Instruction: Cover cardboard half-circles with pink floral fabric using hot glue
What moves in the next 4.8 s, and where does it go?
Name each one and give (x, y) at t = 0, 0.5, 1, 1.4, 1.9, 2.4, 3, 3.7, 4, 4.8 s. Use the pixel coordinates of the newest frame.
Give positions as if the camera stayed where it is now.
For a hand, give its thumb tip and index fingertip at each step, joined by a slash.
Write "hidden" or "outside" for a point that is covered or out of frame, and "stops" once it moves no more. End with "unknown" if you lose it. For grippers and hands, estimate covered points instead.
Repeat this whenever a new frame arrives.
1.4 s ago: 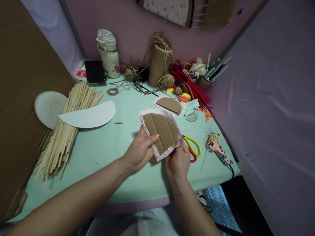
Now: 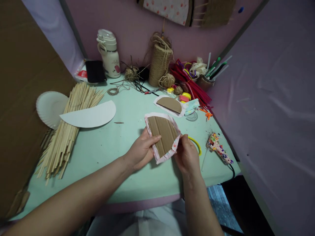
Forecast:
large cardboard half-circle with pink floral fabric: (162, 136) (162, 138) (164, 138) (165, 141) (164, 141) (145, 121) (143, 120) (138, 118) (138, 116) (151, 125)
left hand: (163, 135)/(162, 123) (164, 138)/(161, 125) (166, 140)/(162, 125) (168, 144)/(166, 128) (167, 142)/(165, 127) (150, 122)/(144, 109) (146, 118)/(142, 106) (141, 115)/(136, 106) (143, 114)/(138, 106) (153, 124)/(151, 115)
right hand: (184, 134)/(174, 138) (176, 136)/(173, 140) (187, 133)/(173, 137) (177, 138)/(175, 142) (175, 139)/(173, 143) (167, 120)/(160, 127) (164, 113)/(153, 125) (152, 120)/(151, 130) (154, 119)/(153, 131) (163, 114)/(153, 120)

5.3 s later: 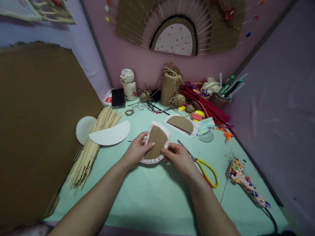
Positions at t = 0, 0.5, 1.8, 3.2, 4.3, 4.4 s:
large cardboard half-circle with pink floral fabric: (156, 143) (165, 131) (162, 138) (163, 137) (158, 137) (159, 138)
left hand: (156, 142)/(153, 134) (162, 146)/(162, 147) (151, 136)/(153, 143) (156, 141)/(161, 137) (155, 144)/(159, 134) (155, 145)/(159, 135)
right hand: (160, 148)/(161, 151) (167, 141)/(168, 145) (159, 151)/(161, 151) (158, 148)/(159, 151) (247, 187)/(252, 176) (242, 184)/(248, 173)

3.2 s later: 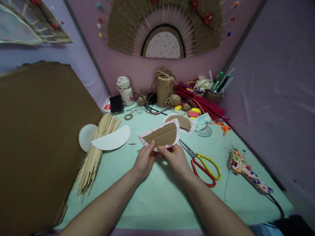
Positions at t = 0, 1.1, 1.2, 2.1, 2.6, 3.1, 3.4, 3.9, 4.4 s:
large cardboard half-circle with pink floral fabric: (162, 136) (157, 136) (158, 137) (169, 149) (171, 152) (171, 152) (170, 151) (168, 147) (167, 146)
colorful patterned hot glue gun: (246, 170) (246, 170) (245, 169) (202, 181) (196, 181) (196, 179) (194, 179) (193, 177) (193, 176)
left hand: (155, 139)/(160, 136) (155, 143)/(158, 133) (155, 144)/(158, 134) (162, 155)/(168, 147) (165, 160)/(170, 151) (166, 159)/(172, 151) (165, 158)/(171, 149) (164, 153)/(170, 147) (163, 151)/(169, 146)
right hand: (158, 146)/(159, 150) (250, 176)/(254, 165) (244, 174)/(250, 163) (199, 187)/(204, 201) (194, 186)/(196, 198) (193, 184)/(192, 193) (191, 182)/(194, 195) (190, 179)/(186, 178) (191, 178)/(189, 183)

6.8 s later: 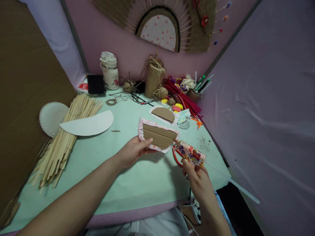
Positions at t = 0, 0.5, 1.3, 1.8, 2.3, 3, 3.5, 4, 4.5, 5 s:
large cardboard half-circle with pink floral fabric: (158, 136) (159, 137) (159, 137) (159, 137) (151, 128) (152, 126) (153, 128) (152, 128) (154, 128) (155, 129)
colorful patterned hot glue gun: (190, 154) (193, 153) (195, 152) (196, 152) (215, 151) (213, 155) stops
left hand: (153, 139)/(159, 134) (154, 140)/(160, 135) (155, 141)/(161, 137) (153, 139)/(158, 137) (144, 130)/(148, 124) (142, 128)/(149, 123) (145, 130)/(151, 123) (148, 132)/(151, 123) (147, 132)/(153, 127) (148, 134)/(154, 128)
right hand: (183, 158)/(184, 170) (185, 157)/(186, 169) (188, 156)/(187, 168) (188, 156)/(187, 169) (212, 153)/(212, 153) (166, 144)/(160, 139) (157, 140)/(155, 138) (156, 138)/(155, 137) (161, 139)/(157, 137) (166, 134)/(160, 136)

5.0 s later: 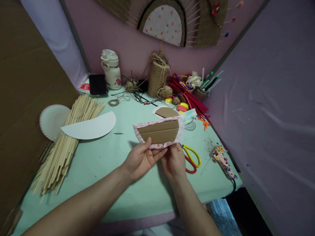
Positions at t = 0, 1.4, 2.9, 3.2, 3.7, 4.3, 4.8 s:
large cardboard half-circle with pink floral fabric: (159, 132) (160, 138) (166, 144) (164, 144) (163, 141) (163, 140) (160, 138)
left hand: (152, 137)/(159, 130) (159, 144)/(161, 135) (161, 147)/(166, 142) (161, 147)/(165, 141) (160, 145)/(165, 141) (161, 145)/(163, 137) (159, 143)/(162, 136)
right hand: (173, 139)/(166, 140) (176, 137)/(170, 144) (188, 132)/(180, 137) (186, 133)/(181, 141) (195, 133)/(177, 134) (184, 134)/(174, 139) (180, 135)/(171, 140)

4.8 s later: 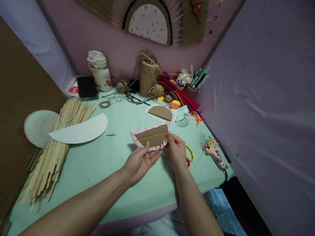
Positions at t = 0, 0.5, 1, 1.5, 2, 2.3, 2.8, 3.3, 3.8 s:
large cardboard half-circle with pink floral fabric: (152, 137) (149, 135) (148, 134) (146, 132) (148, 134) (145, 132) (150, 144) (150, 156) (149, 166)
left hand: (151, 142)/(155, 135) (148, 140)/(153, 133) (147, 139)/(152, 133) (144, 136)/(149, 128) (148, 139)/(153, 130) (146, 137)/(153, 134) (134, 125)/(148, 130) (155, 149)/(153, 151) (149, 143)/(147, 150)
right hand: (170, 132)/(163, 137) (162, 136)/(158, 139) (159, 137)/(155, 135) (161, 138)/(159, 132) (157, 139)/(156, 146) (166, 136)/(152, 143) (160, 139)/(159, 143) (156, 142)/(157, 148) (151, 147)/(154, 155)

